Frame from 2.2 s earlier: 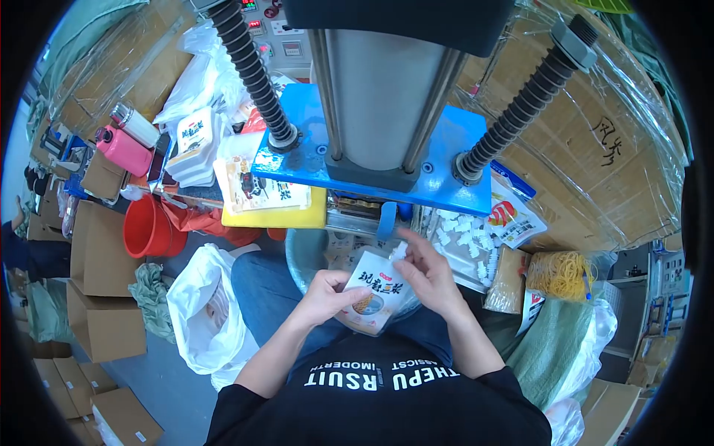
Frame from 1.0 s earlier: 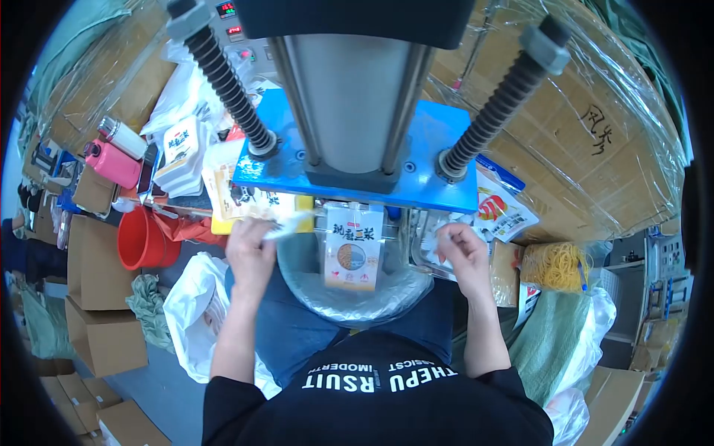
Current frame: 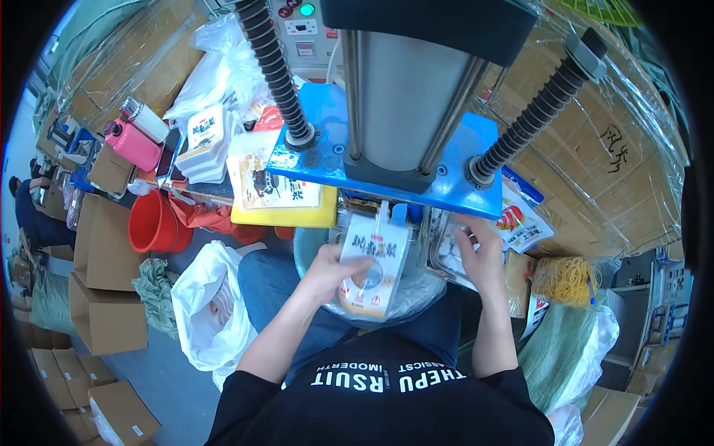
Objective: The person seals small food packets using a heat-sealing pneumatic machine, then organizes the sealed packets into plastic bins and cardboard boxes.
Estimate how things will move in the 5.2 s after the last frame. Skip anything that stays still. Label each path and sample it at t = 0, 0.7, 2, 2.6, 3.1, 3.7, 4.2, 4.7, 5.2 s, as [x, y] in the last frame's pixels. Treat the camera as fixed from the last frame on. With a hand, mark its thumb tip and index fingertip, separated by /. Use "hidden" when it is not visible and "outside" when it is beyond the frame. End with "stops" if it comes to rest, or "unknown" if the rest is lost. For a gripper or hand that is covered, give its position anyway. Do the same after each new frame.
printed soy milk pouch: [373, 265] [370, 250] hidden hidden hidden hidden hidden hidden hidden
printed soy milk pouch: [279, 185] [287, 211] [382, 300] [377, 279] [362, 253] [362, 253] hidden hidden hidden
printed soy milk pouch: hidden hidden hidden hidden [265, 178] [281, 185] [379, 296] [375, 250] [371, 247]
printed soy milk pouch: hidden hidden hidden hidden hidden hidden hidden [278, 175] [290, 202]
white plastic spout: hidden hidden [410, 263] [393, 230] hidden hidden hidden hidden hidden
white plastic spout: hidden hidden hidden hidden hidden [454, 250] [409, 266] hidden hidden
left hand: [370, 262]/[373, 256] [287, 239]/[288, 215] [378, 293]/[378, 292] [369, 273]/[372, 271] [333, 217]/[323, 205] [290, 211]/[290, 205] [370, 292]/[367, 290] [366, 227]/[370, 226] [296, 240]/[292, 215]
right hand: [456, 233]/[457, 220] [474, 227]/[471, 218] [411, 263]/[406, 250] [432, 251]/[431, 234] [458, 233]/[467, 219] [462, 247]/[458, 240] [401, 277]/[400, 262] [466, 256]/[465, 243] [466, 241]/[468, 230]

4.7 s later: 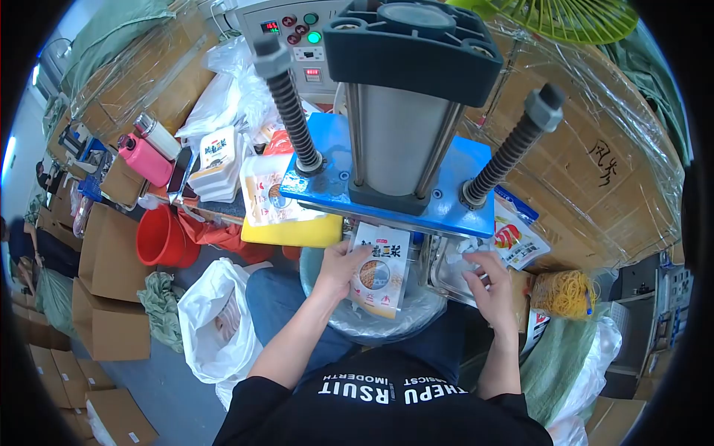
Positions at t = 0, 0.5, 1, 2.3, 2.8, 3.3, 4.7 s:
printed soy milk pouch: [288, 197] [298, 223] [356, 270] [373, 269] hidden hidden hidden
printed soy milk pouch: hidden hidden hidden [300, 224] [359, 274] [375, 279] hidden
white plastic spout: hidden [468, 258] [430, 278] hidden hidden hidden hidden
white plastic spout: hidden hidden hidden [466, 254] [429, 278] [383, 228] hidden
left hand: [370, 247]/[374, 246] [303, 259]/[300, 235] [344, 286]/[349, 275] [300, 261]/[296, 237] [345, 293]/[352, 279] [369, 268]/[372, 265] [375, 311]/[379, 306]
right hand: [464, 273]/[463, 261] [465, 260]/[467, 249] [435, 281]/[430, 272] [472, 260]/[471, 249] [428, 286]/[426, 265] [449, 280]/[448, 267] [402, 288]/[398, 269]

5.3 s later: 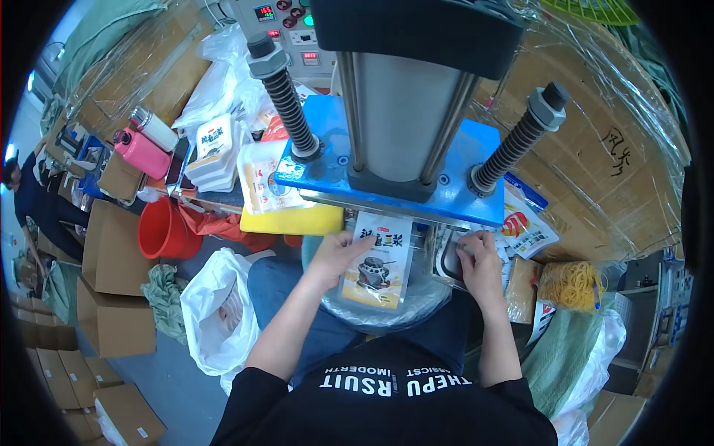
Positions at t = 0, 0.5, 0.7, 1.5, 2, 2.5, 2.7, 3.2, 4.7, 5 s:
printed soy milk pouch: [279, 185] [299, 209] [300, 208] [379, 288] [332, 237] [384, 304] [378, 269] [376, 259] hidden hidden
printed soy milk pouch: hidden hidden hidden hidden hidden hidden hidden hidden [279, 187] [298, 218]
white plastic spout: hidden hidden [467, 252] [429, 261] [422, 278] [407, 260] [387, 216] hidden hidden hidden
left hand: [369, 241]/[372, 240] [291, 227]/[298, 217] [298, 226]/[299, 219] [365, 287]/[366, 284] [328, 261]/[328, 249] [377, 296]/[379, 294] [370, 252]/[373, 248] [307, 225]/[299, 194] [356, 233]/[354, 229] [300, 248]/[299, 226]
right hand: [465, 254]/[464, 241] [469, 257]/[469, 243] [471, 257]/[474, 244] [436, 256]/[432, 245] [427, 274]/[425, 267] [416, 260]/[412, 247] [461, 243]/[455, 229] [466, 252]/[466, 240] [465, 240]/[464, 233] [477, 251]/[473, 240]

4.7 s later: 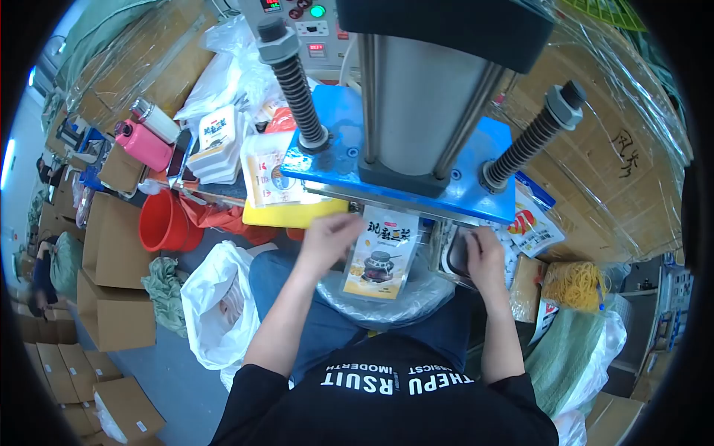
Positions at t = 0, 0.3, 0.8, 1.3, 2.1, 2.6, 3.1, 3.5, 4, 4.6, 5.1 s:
printed soy milk pouch: [283, 180] [302, 212] [380, 265] [383, 256] [380, 252] hidden hidden hidden hidden hidden hidden
printed soy milk pouch: hidden hidden hidden [290, 181] [298, 209] [360, 255] [382, 284] [379, 256] [377, 252] hidden hidden
printed soy milk pouch: hidden hidden hidden hidden hidden hidden hidden hidden [295, 192] [297, 201] [343, 236]
white plastic spout: hidden [483, 243] [425, 264] [391, 207] hidden hidden hidden hidden hidden hidden hidden
white plastic spout: hidden hidden hidden hidden [479, 248] [436, 270] [398, 231] hidden hidden hidden hidden
left hand: [361, 227]/[360, 223] [303, 241]/[304, 220] [363, 282]/[368, 267] [374, 234]/[377, 231] [302, 241]/[301, 217] [350, 275]/[353, 262] [374, 274]/[379, 270] [374, 235]/[378, 232] [310, 228]/[300, 198] [294, 226]/[294, 207] [332, 255]/[333, 241]
right hand: [471, 237]/[470, 230] [484, 248]/[480, 237] [423, 273]/[418, 250] [455, 262]/[451, 248] [479, 259]/[481, 246] [440, 269]/[439, 258] [435, 260]/[441, 229] [478, 256]/[479, 239] [472, 258]/[474, 244] [483, 249]/[484, 238] [455, 281]/[451, 268]

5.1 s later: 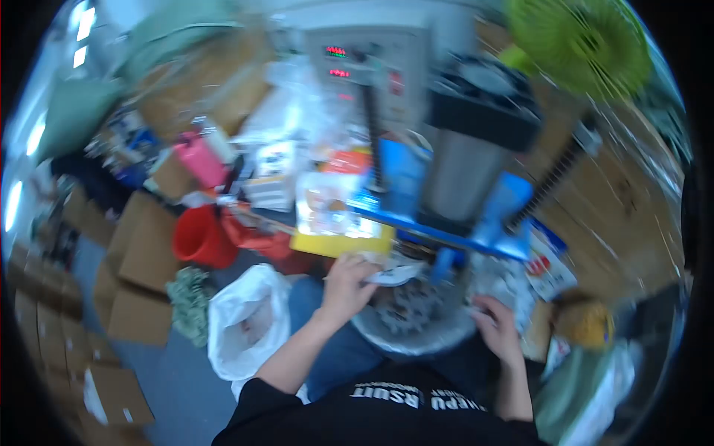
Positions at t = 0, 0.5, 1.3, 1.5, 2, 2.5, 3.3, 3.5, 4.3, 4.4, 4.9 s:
printed soy milk pouch: [385, 269] [421, 327] [415, 287] [415, 287] hidden hidden hidden hidden hidden hidden hidden
printed soy milk pouch: hidden hidden [336, 209] [348, 242] [392, 276] [354, 248] [421, 331] [416, 314] [416, 284] [416, 284] hidden
printed soy milk pouch: hidden hidden hidden hidden hidden hidden hidden hidden [349, 238] [347, 232] [422, 307]
white plastic spout: [473, 311] [450, 295] hidden hidden hidden hidden hidden hidden hidden hidden hidden
white plastic spout: hidden hidden hidden hidden [467, 298] [453, 309] [450, 303] [436, 269] hidden hidden hidden
left hand: [374, 283]/[377, 271] [418, 326]/[419, 324] [355, 241]/[349, 214] [347, 276]/[351, 253] [388, 295]/[395, 284] [343, 266]/[353, 256] [419, 327]/[419, 327] [414, 303]/[418, 299] [342, 269]/[345, 253] [343, 260]/[344, 249] [416, 317]/[414, 309]
right hand: [477, 314]/[474, 303] [448, 303]/[446, 288] [498, 295]/[496, 289] [499, 296]/[498, 289] [474, 297]/[470, 284] [454, 313]/[451, 301] [448, 312]/[444, 294] [467, 297]/[470, 277] [501, 295]/[503, 281] [500, 289]/[500, 273] [458, 304]/[455, 289]

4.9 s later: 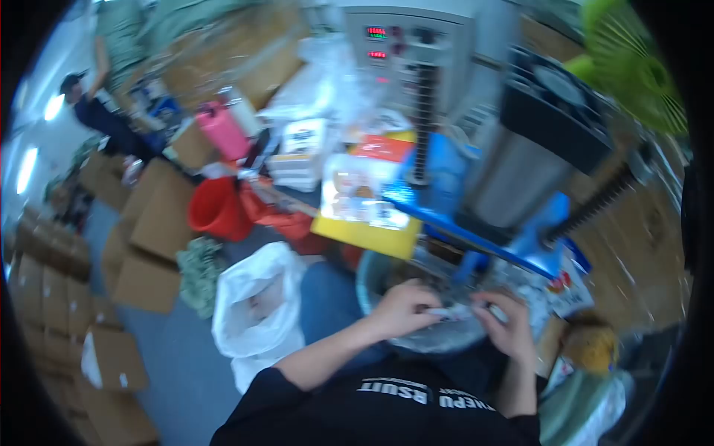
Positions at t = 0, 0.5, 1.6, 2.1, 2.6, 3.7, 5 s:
printed soy milk pouch: [441, 309] [441, 329] [434, 290] hidden hidden hidden hidden
printed soy milk pouch: hidden hidden [378, 236] [395, 248] [435, 323] [438, 288] hidden
printed soy milk pouch: hidden hidden hidden hidden hidden [402, 265] [431, 292]
white plastic spout: hidden hidden hidden [490, 305] [468, 287] hidden hidden
left hand: [433, 318]/[433, 310] [435, 326]/[432, 326] [371, 261]/[377, 245] [380, 261]/[387, 251] [431, 319]/[435, 316] [397, 281]/[406, 270] [368, 254]/[371, 240]
right hand: [479, 311]/[478, 295] [476, 309]/[474, 295] [521, 292]/[518, 283] [493, 304]/[493, 293] [473, 303]/[475, 283] [485, 306]/[489, 291] [527, 288]/[529, 273]

